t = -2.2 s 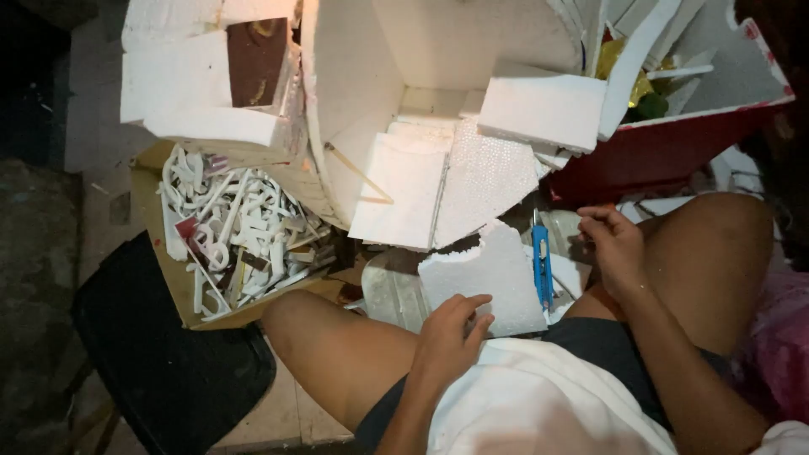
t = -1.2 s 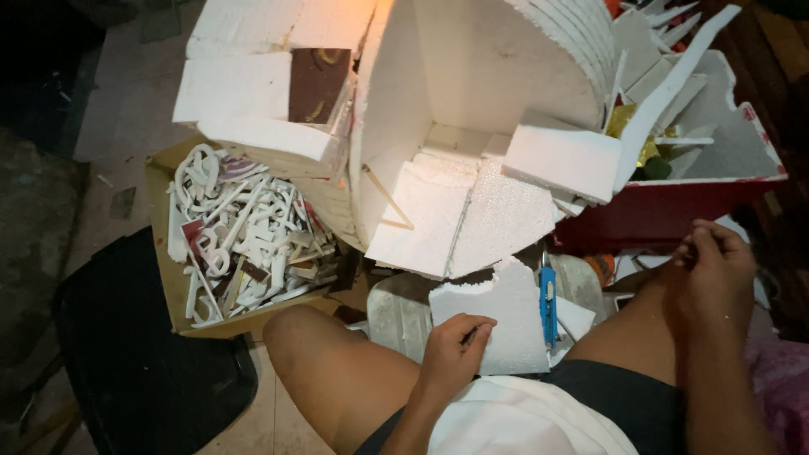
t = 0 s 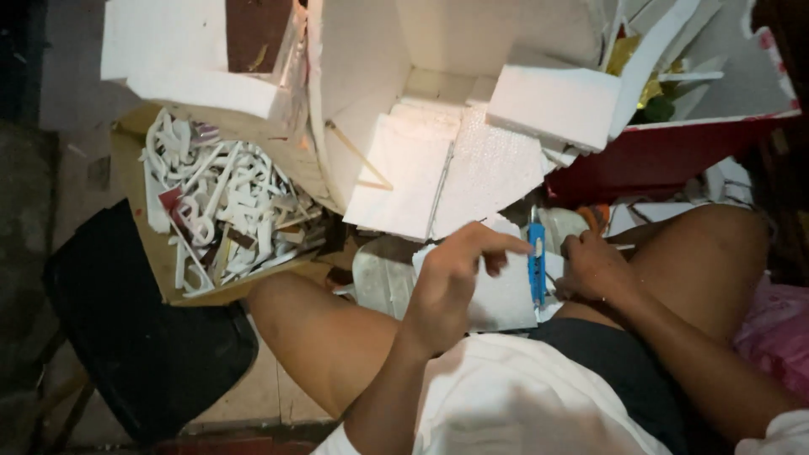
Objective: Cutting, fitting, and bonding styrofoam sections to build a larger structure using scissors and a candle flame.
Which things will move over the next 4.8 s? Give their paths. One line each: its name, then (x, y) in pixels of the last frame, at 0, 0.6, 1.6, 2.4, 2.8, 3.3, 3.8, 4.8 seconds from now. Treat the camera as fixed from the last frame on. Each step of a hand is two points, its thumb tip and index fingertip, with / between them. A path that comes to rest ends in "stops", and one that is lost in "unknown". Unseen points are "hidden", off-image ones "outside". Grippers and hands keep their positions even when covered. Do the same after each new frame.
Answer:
tapered styrofoam wedge: (554, 268) (660, 188) (644, 180) (606, 151) (585, 157) (595, 159) (609, 152) (616, 148)
rectangular styrofoam slab: (554, 104) (554, 104) (593, 98) (431, 244) (450, 255) (489, 197) (485, 171) (476, 164)
left hand: (456, 261)/(525, 255) (534, 239)/(527, 235) (560, 98)/(511, 98) (375, 219)/(371, 205) (403, 226)/(397, 210) (475, 152)/(461, 140) (484, 115)/(479, 104) (595, 244)/(586, 232)
right hand: (562, 292)/(571, 254) (671, 211)/(681, 192) (620, 201)/(619, 188) (589, 169)/(598, 165) (575, 169)/(587, 166) (586, 164)/(593, 163) (590, 165)/(594, 165) (593, 166)/(601, 163)

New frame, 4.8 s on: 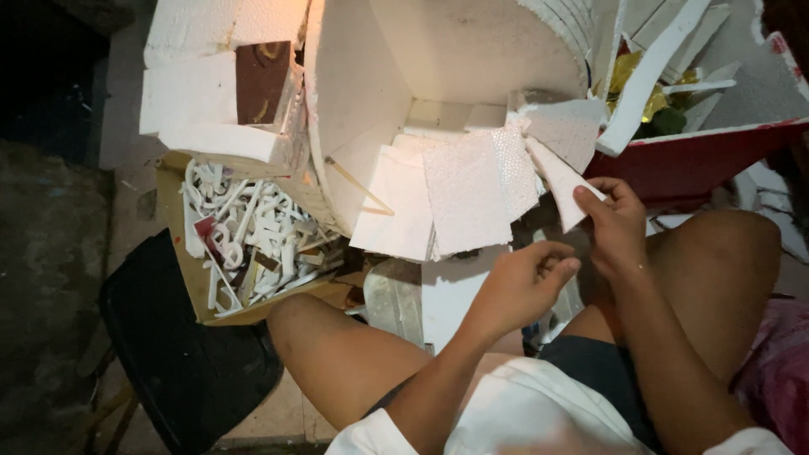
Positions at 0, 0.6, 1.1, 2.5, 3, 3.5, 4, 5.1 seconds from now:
blue utility knife: (524, 293) (524, 293) (524, 293) (504, 303) (562, 325) (566, 254) (605, 200) (608, 171)
tapered styrofoam wedge: (561, 182) (582, 233) (449, 272) (481, 252) (439, 237) (583, 237) (586, 233) (551, 164)
small styrofoam offcut: hidden hidden hidden hidden hidden (496, 283) (535, 301) hidden
left hand: (572, 268)/(567, 256) (564, 272)/(563, 251) (439, 298)/(427, 286) (443, 266)/(440, 261) (394, 253)/(396, 249) (482, 274)/(493, 266) (557, 299)/(539, 281) (551, 183)/(566, 205)
right hand: (580, 189)/(589, 186) (590, 270)/(591, 250) (533, 311)/(551, 312) (511, 332)/(506, 290) (555, 343)/(564, 299) (586, 241)/(553, 255) (592, 250)/(598, 243) (584, 177)/(582, 185)

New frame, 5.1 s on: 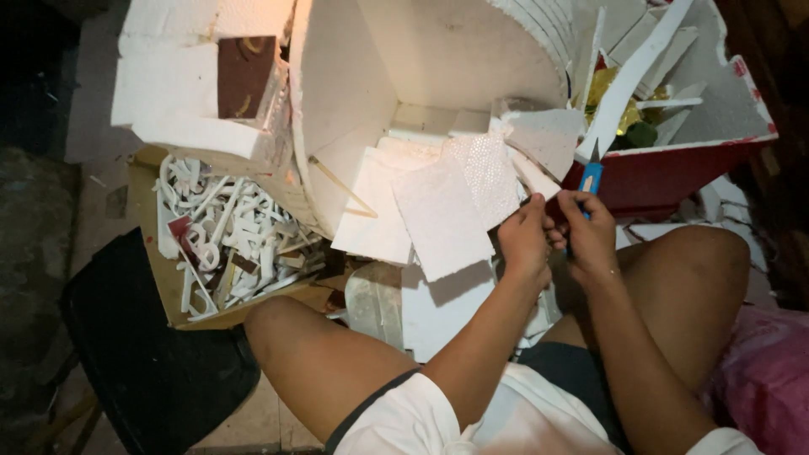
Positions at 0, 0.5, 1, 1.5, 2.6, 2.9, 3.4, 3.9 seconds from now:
blue utility knife: (589, 185) (576, 182) (582, 182) (613, 204) (542, 277) (537, 290) (516, 297) (516, 297)
tapered styrofoam wedge: (535, 176) (532, 172) (518, 164) (538, 180) (534, 191) (502, 198) stops
broken-edged styrofoam sheet: (445, 306) (445, 306) (445, 306) (445, 306) (445, 306) (445, 306) (438, 335) (423, 335)
left hand: (535, 195)/(549, 217) (543, 217)/(545, 222) (544, 226)/(546, 184) (530, 204)/(536, 174) (525, 200)/(523, 161) (384, 290)/(398, 276) (391, 335)/(380, 324) (390, 327)/(382, 321)
right hand: (567, 190)/(564, 198) (554, 185)/(554, 196) (550, 186)/(553, 193) (577, 221)/(581, 213) (559, 297)/(556, 275) (540, 296)/(543, 276) (485, 319)/(502, 303) (412, 237)/(414, 221)

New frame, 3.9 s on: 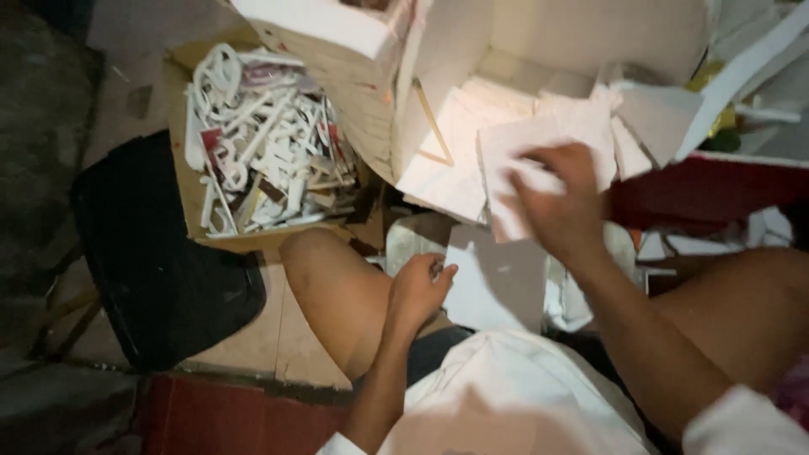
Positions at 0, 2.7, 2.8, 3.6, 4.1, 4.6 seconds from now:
translucent glue stick: (657, 272) hidden outside outside outside outside
broken-edged styrofoam sheet: (496, 281) (479, 267) stops
left hand: (453, 270)/(439, 263) (633, 214)/(610, 186) (638, 203)/(610, 189) (482, 281)/(484, 287) (481, 285)/(483, 291) (483, 288)/(485, 294)

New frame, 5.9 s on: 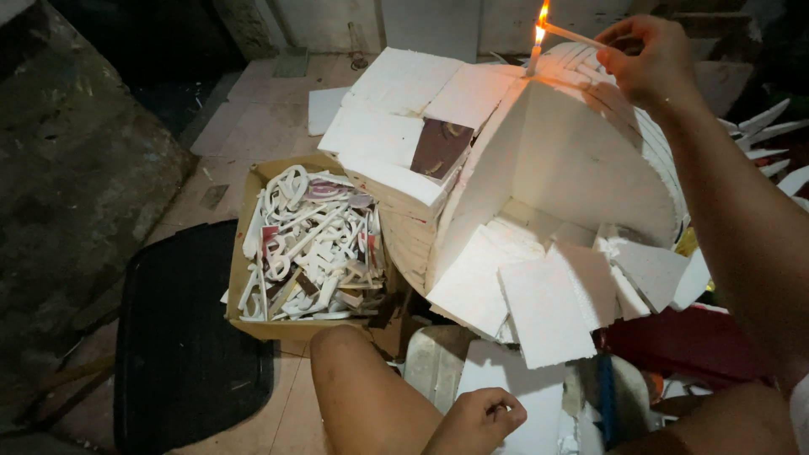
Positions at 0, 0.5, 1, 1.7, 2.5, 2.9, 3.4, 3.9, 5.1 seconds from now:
tapered styrofoam wedge: (629, 294) (629, 294) (629, 294) (668, 320) (663, 311) (659, 311) (683, 313) (672, 303) (690, 325)
translucent glue stick: (590, 42) (597, 40) (796, 217) (789, 346) (781, 348) (781, 351) (783, 354) (804, 395) outside
left hand: (519, 414)/(517, 420) (523, 414)/(520, 420) (609, 368)/(594, 364) (659, 334)/(661, 305) (651, 325)/(662, 317) (640, 335)/(658, 313) (670, 323)/(669, 301) (647, 319)/(655, 298) (650, 331)/(675, 324)
right hand: (606, 57)/(601, 44) (612, 57)/(610, 43) outside/(790, 239) (805, 360)/(798, 348) (797, 370)/(796, 354) (796, 371)/(795, 357) (803, 383)/(803, 369) outside/(808, 394) outside

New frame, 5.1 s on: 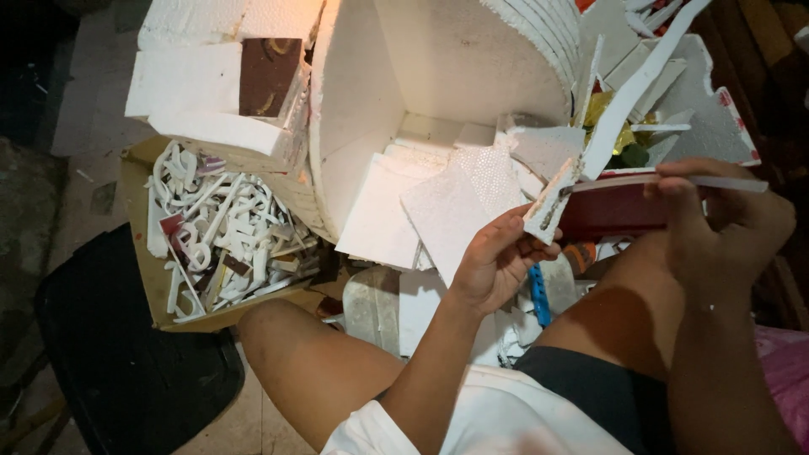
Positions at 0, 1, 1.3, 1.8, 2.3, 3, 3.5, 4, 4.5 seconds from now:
tapered styrofoam wedge: (552, 202) (566, 217) (562, 213) (559, 212) (563, 222) (565, 225) (563, 230) (525, 205) (534, 213)
translucent glue stick: (666, 181) (708, 166) (701, 182) (667, 198) (701, 173) (695, 160) (717, 144) (658, 194) (646, 165)
left hand: (516, 221)/(543, 205) (528, 234)/(556, 219) (524, 232)/(551, 214) (522, 233)/(549, 216) (526, 239)/(553, 224) (527, 244)/(556, 228) (521, 247)/(554, 233) (501, 233)/(528, 207) (507, 244)/(531, 210)
right hand: (659, 176)/(667, 170) (711, 147)/(727, 160) (693, 170)/(712, 183) (652, 186)/(669, 191) (686, 156)/(696, 174) (691, 141)/(704, 152) (713, 128)/(722, 139) (666, 190)/(677, 171) (634, 165)/(656, 152)

